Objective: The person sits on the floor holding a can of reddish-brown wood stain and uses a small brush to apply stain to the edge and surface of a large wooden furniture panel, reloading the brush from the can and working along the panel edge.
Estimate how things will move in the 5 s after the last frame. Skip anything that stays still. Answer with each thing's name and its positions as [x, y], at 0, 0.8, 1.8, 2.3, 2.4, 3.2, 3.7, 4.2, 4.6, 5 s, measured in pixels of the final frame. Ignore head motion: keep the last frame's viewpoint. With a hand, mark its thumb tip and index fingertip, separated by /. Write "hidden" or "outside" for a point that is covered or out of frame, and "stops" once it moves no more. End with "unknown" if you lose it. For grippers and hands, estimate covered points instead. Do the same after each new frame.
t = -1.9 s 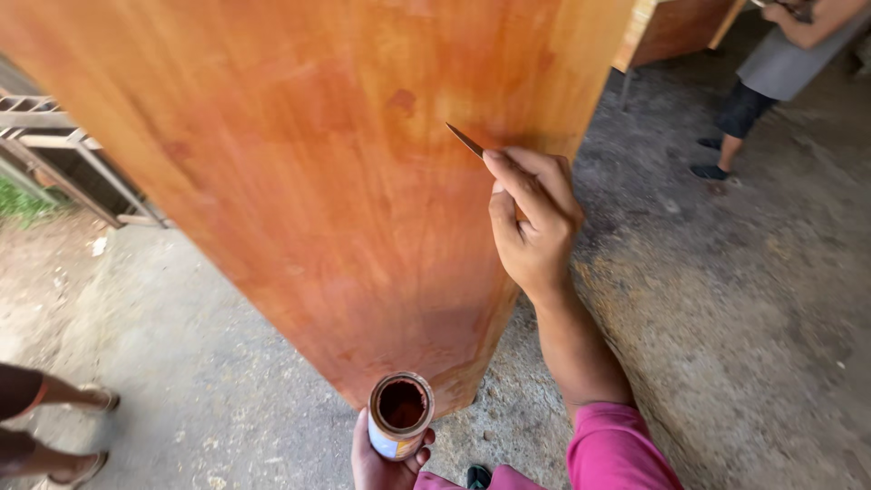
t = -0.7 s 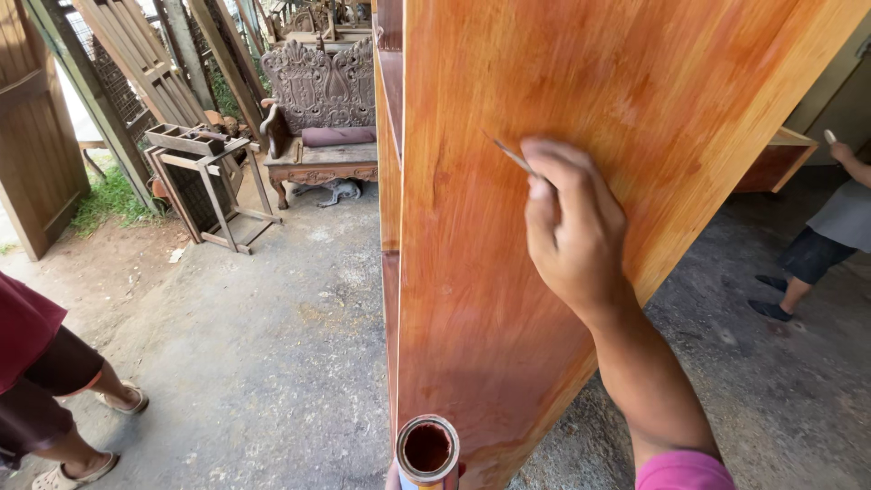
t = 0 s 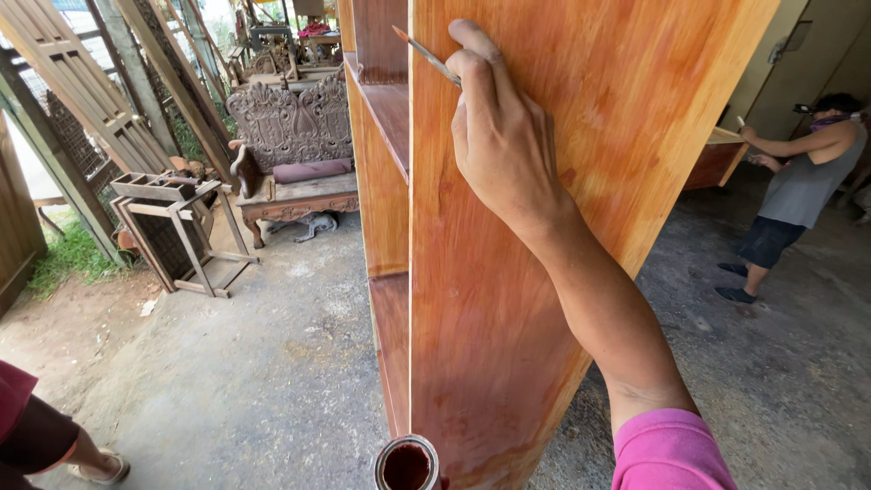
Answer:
small open can with blue and yellow label: [407, 467] outside outside outside outside outside outside outside outside outside
narrow putty knife with dark handle: [441, 67] hidden outside outside outside outside outside outside outside outside
left hand: [398, 435]/[434, 428] outside/[413, 489] outside outside outside outside outside outside outside outside
right hand: [470, 85]/[462, 66] [517, 168]/[522, 173] outside outside outside outside outside outside outside outside

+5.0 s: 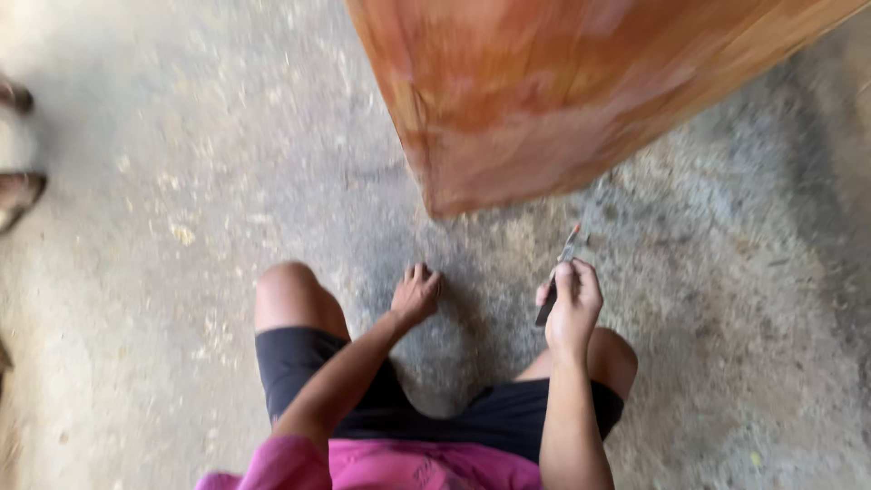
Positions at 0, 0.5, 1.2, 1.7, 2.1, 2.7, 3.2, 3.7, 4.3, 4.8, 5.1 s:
small open can with blue and yellow label: [427, 286] [443, 302] [449, 295] [441, 295] [450, 287] stops
narrow putty knife with dark handle: [561, 267] [504, 171] [474, 167] [464, 153] [480, 146] [507, 144] [522, 143] [492, 141] [491, 149] [519, 141] [486, 153]
left hand: [436, 295]/[447, 269] [452, 305]/[462, 270] [461, 307]/[462, 268] [468, 302]/[461, 267] [459, 307]/[461, 269] [461, 313]/[461, 272] [460, 314]/[459, 274] [458, 315]/[459, 272] [459, 315]/[461, 272] stops
right hand: [562, 253]/[559, 246] [509, 191]/[509, 175] [471, 188]/[474, 171] [451, 178]/[457, 160] [474, 155]/[476, 144] [517, 153]/[502, 143] [522, 152]/[510, 146] [499, 150]/[487, 145] [503, 165]/[491, 148] [514, 158]/[506, 143] [493, 167]/[488, 157]

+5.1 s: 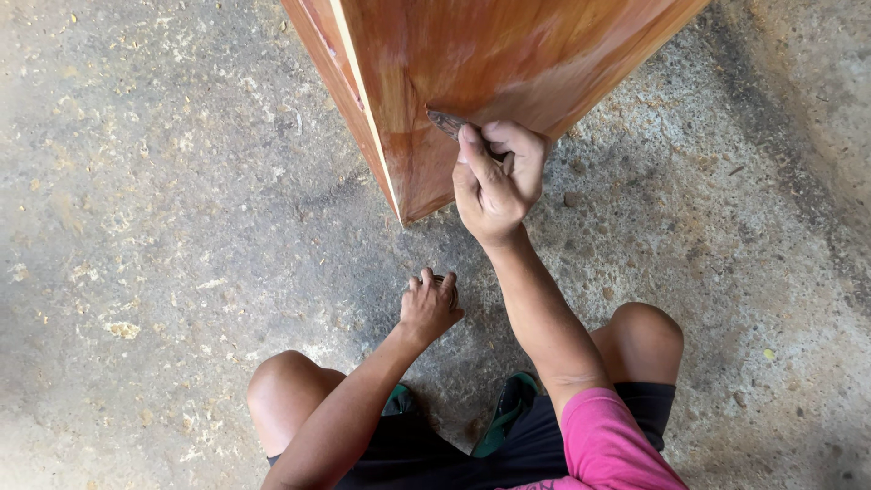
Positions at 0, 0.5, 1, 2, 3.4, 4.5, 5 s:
small open can with blue and yellow label: [441, 291] [439, 290] [442, 290] [458, 273] [540, 236] [531, 145] [534, 142]
narrow putty knife with dark handle: [460, 129] [465, 122] [476, 122] [529, 240] [590, 245] [704, 170] [696, 175]
left hand: [462, 316]/[451, 271] [461, 316]/[450, 273] [462, 315]/[452, 271] [468, 286]/[447, 241] [502, 229]/[554, 216] [467, 119]/[521, 139] [473, 129]/[504, 121]
right hand: [468, 144]/[467, 131] [466, 140]/[460, 123] [478, 134]/[474, 120] [522, 255]/[526, 246] [563, 256]/[561, 224] [664, 185]/[674, 168] unknown

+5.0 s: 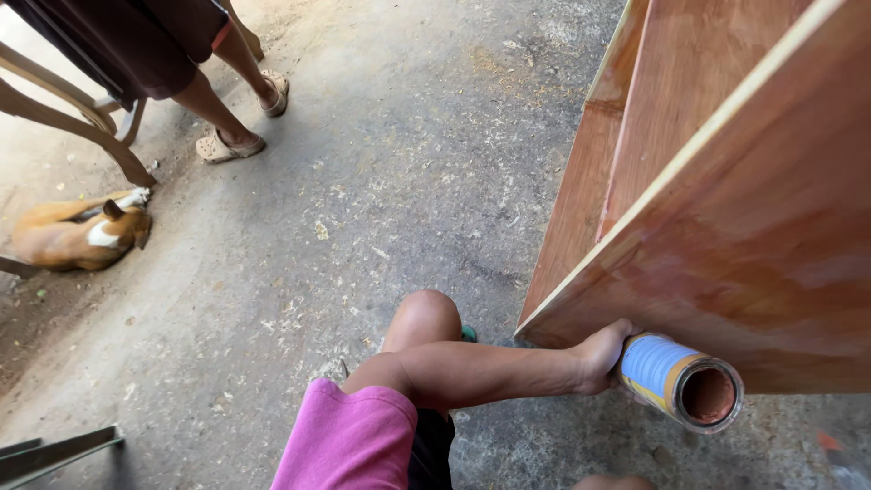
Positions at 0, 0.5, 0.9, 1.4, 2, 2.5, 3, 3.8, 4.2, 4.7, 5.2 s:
small open can with blue and yellow label: [679, 381] [688, 379] [640, 405] [634, 408] [624, 366] [589, 349] [579, 339] [575, 348] [569, 348] stops
narrow putty knife with dark handle: outside outside [770, 489] [715, 450] outside [728, 383] [698, 338] [709, 348] [701, 341] stops
left hand: [639, 330]/[667, 347] [646, 321]/[668, 338] [624, 345]/[652, 368] [620, 344]/[645, 368] [601, 331]/[643, 360] [587, 327]/[623, 350] [584, 325]/[617, 348] [579, 332]/[611, 358] stops

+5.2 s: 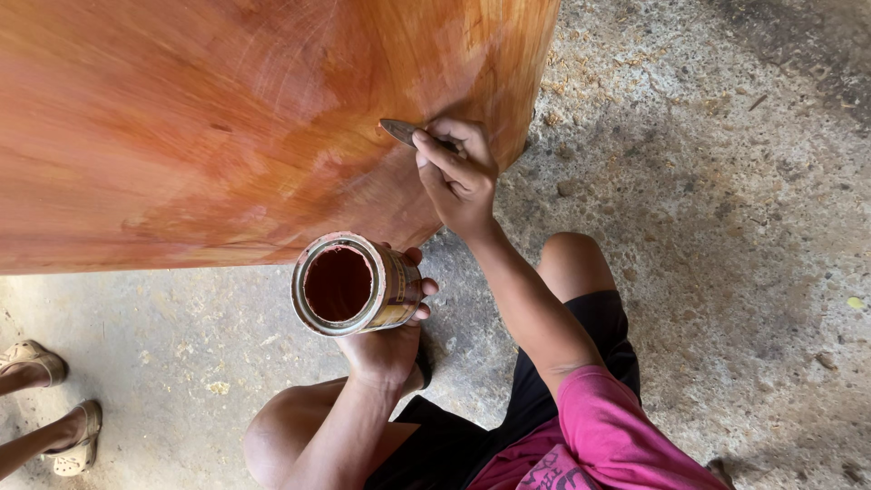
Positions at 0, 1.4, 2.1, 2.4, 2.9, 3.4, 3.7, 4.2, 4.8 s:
small open can with blue and yellow label: [352, 284] [350, 282] [440, 256] [447, 265] [446, 269] [424, 268] [414, 282] [408, 295] [408, 296]
narrow putty knife with dark handle: [414, 135] [401, 156] [497, 250] [473, 263] [465, 267] [561, 111] [528, 58] [508, 31] [506, 41]
left hand: [341, 271]/[388, 246] [332, 271]/[384, 245] [379, 251]/[416, 221] [381, 253]/[417, 226] [381, 252]/[418, 226] [369, 257]/[408, 226] [366, 265]/[405, 237] stops
right hand: [419, 150]/[415, 135] [416, 163]/[409, 150] [522, 264]/[503, 240] [520, 296]/[499, 264] [508, 290]/[502, 274] [556, 135]/[560, 117] [525, 88]/[537, 56] [502, 77]/[515, 43] [501, 76]/[516, 43]

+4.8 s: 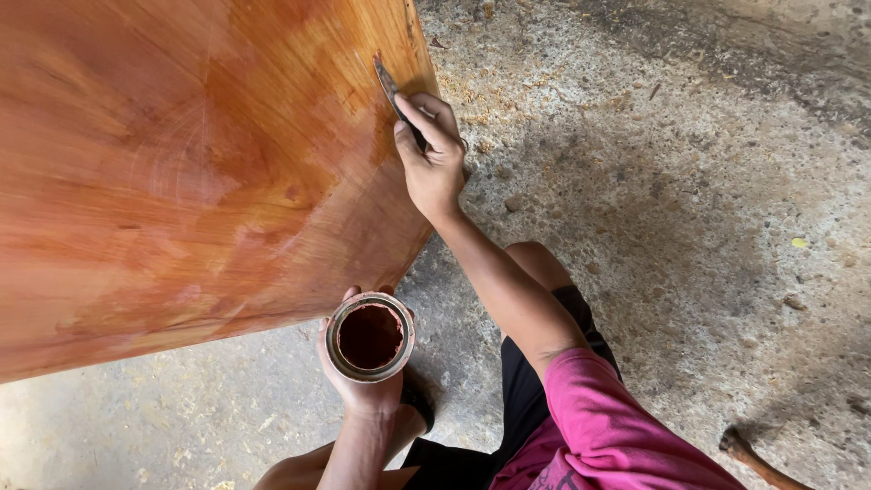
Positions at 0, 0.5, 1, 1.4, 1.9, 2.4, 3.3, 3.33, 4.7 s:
small open can with blue and yellow label: [370, 336] [369, 336] [367, 337] [367, 335] [364, 338] [366, 338] [362, 344] [363, 345] [422, 330]
narrow putty knife with dark handle: [395, 98] [392, 103] [391, 94] [410, 99] [394, 89] [408, 88] [395, 81] [392, 80] [441, 269]
left hand: [322, 322]/[356, 289] [322, 321]/[356, 288] [321, 322]/[355, 288] [320, 322]/[353, 288] [320, 323]/[353, 290] [323, 321]/[355, 289] [322, 326]/[355, 293] [323, 326]/[355, 293] [376, 312]/[429, 293]
right hand: [401, 126]/[401, 98] [395, 127]/[397, 97] [394, 125]/[396, 94] [406, 125]/[407, 96] [400, 122]/[400, 89] [408, 118]/[410, 83] [403, 123]/[403, 91] [401, 122]/[401, 91] [437, 279]/[444, 268]

